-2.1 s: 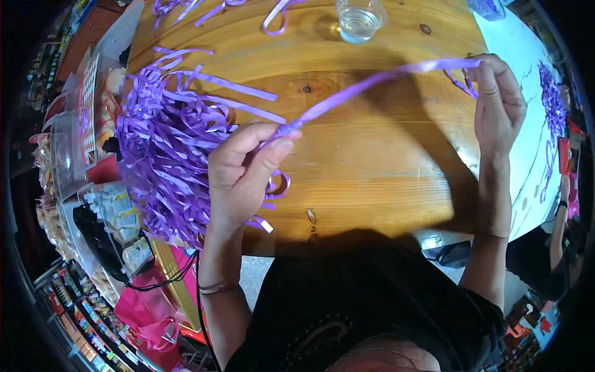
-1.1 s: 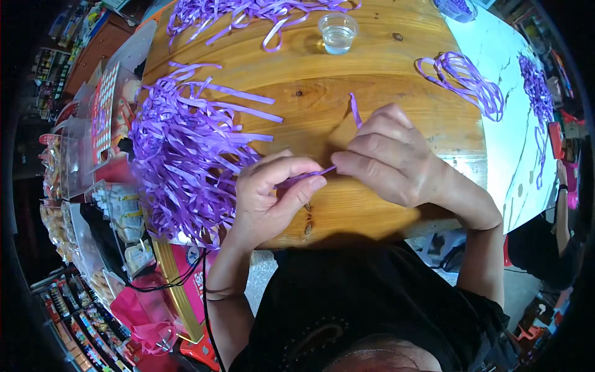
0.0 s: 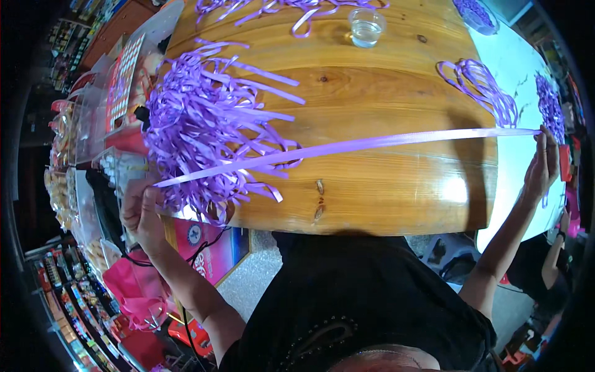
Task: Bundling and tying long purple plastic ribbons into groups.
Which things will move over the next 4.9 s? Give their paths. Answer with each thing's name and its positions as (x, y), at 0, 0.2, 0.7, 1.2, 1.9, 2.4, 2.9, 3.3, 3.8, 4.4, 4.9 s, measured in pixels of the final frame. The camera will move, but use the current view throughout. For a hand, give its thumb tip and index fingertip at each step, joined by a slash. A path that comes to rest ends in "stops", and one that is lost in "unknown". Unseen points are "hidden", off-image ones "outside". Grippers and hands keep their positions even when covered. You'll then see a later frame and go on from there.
purple ribbon with clasp: (349, 145) (339, 130) (354, 140) (363, 165) (366, 174) (376, 161) (374, 155) (375, 155) (373, 156) (376, 167) (375, 181)
left hand: (150, 189)/(152, 184) (143, 182)/(147, 173) (155, 151)/(172, 143) (275, 145)/(285, 131) (354, 165)/(353, 153) (375, 171)/(369, 153) (371, 165)/(367, 147) (370, 166)/(368, 147) (369, 167)/(366, 149) (372, 178)/(368, 162) (371, 193)/(368, 178)
right hand: (542, 138)/(543, 127) (539, 128)/(538, 115) (534, 120)/(530, 104) (438, 115)/(437, 89) (383, 164)/(383, 146) (382, 166)/(385, 151) (384, 160)/(385, 148) (384, 160)/(383, 146) (382, 160)/(381, 148) (382, 177)/(384, 161) (383, 185)/(386, 175)

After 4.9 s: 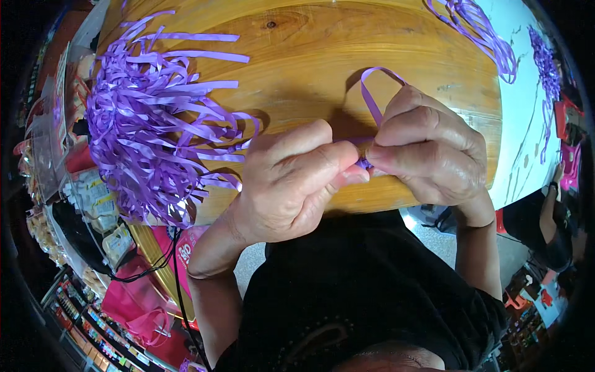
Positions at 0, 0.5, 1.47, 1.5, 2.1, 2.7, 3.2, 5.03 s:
purple ribbon with clasp: (363, 162) (359, 137) (352, 139) (351, 139) (349, 140) (354, 140) (352, 140) (350, 132)
left hand: (357, 177)/(350, 159) (357, 170)/(346, 157) (340, 111)/(349, 109) (339, 110)/(348, 109) (334, 91)/(347, 95) (343, 100)/(348, 89) (343, 99)/(344, 83) (340, 110)/(341, 91)
right hand: (374, 167)/(380, 156) (372, 162)/(378, 148) (370, 114)/(367, 94) (370, 113)/(366, 93) (371, 104)/(367, 85) (367, 99)/(364, 84) (369, 100)/(364, 74) (367, 109)/(365, 94)

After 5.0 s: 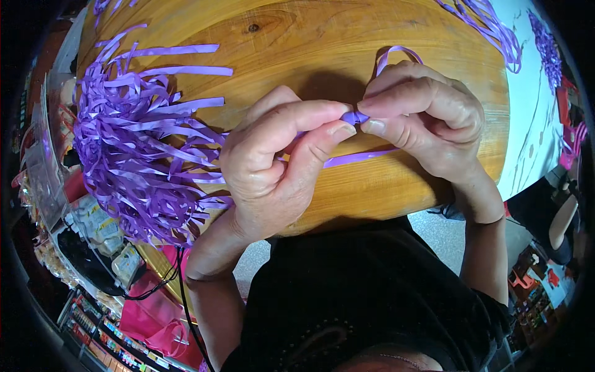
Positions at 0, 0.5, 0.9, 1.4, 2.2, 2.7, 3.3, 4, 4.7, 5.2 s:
purple ribbon with clasp: (353, 158) (363, 139) (365, 154) (369, 144) (367, 163) (359, 149) (361, 145) (362, 146) (363, 148) (364, 152)
left hand: (340, 129)/(340, 110) (347, 143)/(345, 120) (352, 164)/(355, 136) (358, 156)/(353, 131) (360, 180)/(355, 157) (364, 162)/(351, 155) (345, 138)/(336, 115) stops
right hand: (371, 128)/(369, 113) (375, 154)/(380, 133) (378, 173)/(384, 150) (378, 155)/(378, 122) (373, 182)/(373, 156) (369, 169)/(368, 149) (369, 143)/(356, 99) (369, 130)/(363, 104) (372, 129)/(362, 106) (367, 135)/(361, 112)

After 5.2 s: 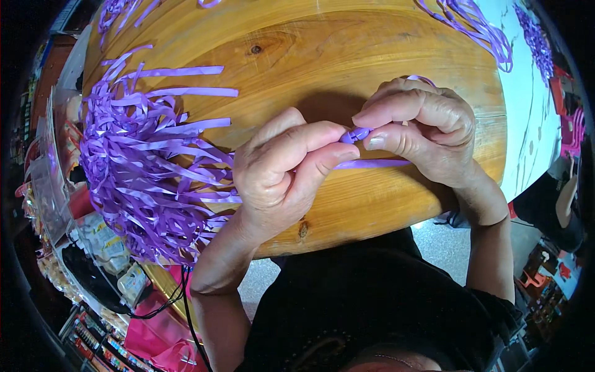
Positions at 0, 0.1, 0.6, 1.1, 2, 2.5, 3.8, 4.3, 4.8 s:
purple ribbon with clasp: (367, 164) (367, 164) (367, 167) (367, 156) (370, 183) (366, 162) (357, 166) (363, 149) (375, 174)
left hand: (346, 150)/(338, 130) (348, 151)/(341, 131) (348, 152)/(342, 134) (359, 169)/(349, 144) (368, 195)/(358, 176) (363, 177)/(350, 157) (350, 198)/(358, 183) (351, 168)/(346, 145) (343, 149)/(333, 136)
right hand: (369, 147)/(363, 125) (369, 147)/(366, 126) (369, 150)/(363, 128) (370, 166)/(371, 138) (374, 199)/(380, 179) (372, 184)/(369, 145) (378, 197)/(379, 178) (371, 159)/(363, 158) (359, 166)/(347, 121)

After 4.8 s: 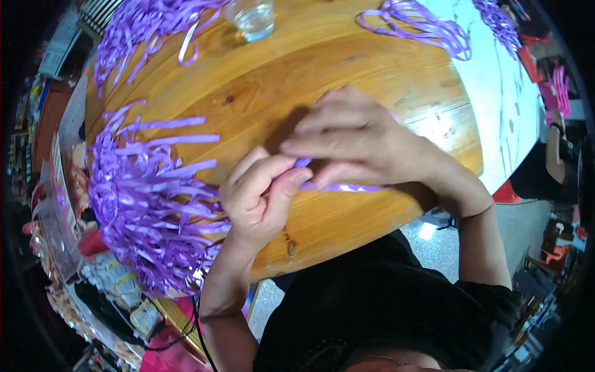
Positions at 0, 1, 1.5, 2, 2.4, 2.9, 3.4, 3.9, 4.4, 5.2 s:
purple ribbon with clasp: (335, 187) (468, 4) (404, 12) hidden hidden hidden hidden hidden hidden hidden
purple ribbon with clasp: hidden hidden hidden hidden (188, 171) (247, 107) (281, 132) (232, 96) (241, 100) (280, 139)
left hand: (305, 171)/(294, 162) (311, 164)/(309, 152) (321, 166)/(321, 161) (341, 186)/(332, 185) (346, 186)/(337, 181) (338, 190)/(338, 182) (278, 142)/(262, 122) (180, 135)/(187, 127) (137, 135)/(122, 133) (261, 131)/(251, 120)
right hand: (319, 183)/(300, 148) (519, 10)/(513, 7) outside (200, 175)/(196, 165) (196, 170)/(191, 163) outside (296, 135)/(269, 94) (358, 60)/(342, 49) (377, 74)/(366, 69) (314, 136)/(300, 127)

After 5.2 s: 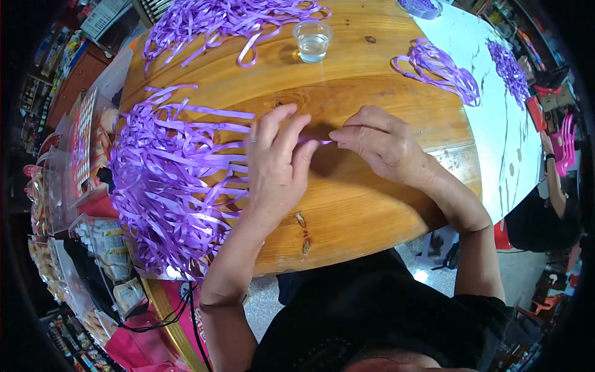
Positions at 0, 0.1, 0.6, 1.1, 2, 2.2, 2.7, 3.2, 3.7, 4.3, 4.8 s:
purple ribbon with clasp: (321, 142) (303, 157) (326, 139) (330, 146) (324, 129) (322, 130) (324, 140) (331, 154) (330, 155) (326, 145) (332, 146)
left hand: (306, 133)/(301, 122) (325, 142)/(319, 129) (314, 141)/(317, 144) (322, 153)/(320, 149) (322, 143)/(318, 134) (325, 146)/(320, 137) (327, 149)/(324, 143) (331, 155)/(329, 150) (333, 160)/(331, 156) (328, 152)/(326, 149) (331, 155)/(329, 147)
right hand: (348, 146)/(340, 135) (343, 151)/(336, 140) (347, 144)/(340, 122) (353, 146)/(346, 139) (338, 144)/(323, 125) (338, 146)/(322, 129) (338, 145)/(332, 129) (346, 157)/(336, 143) (352, 148)/(351, 131) (341, 152)/(340, 150) (349, 149)/(344, 149)

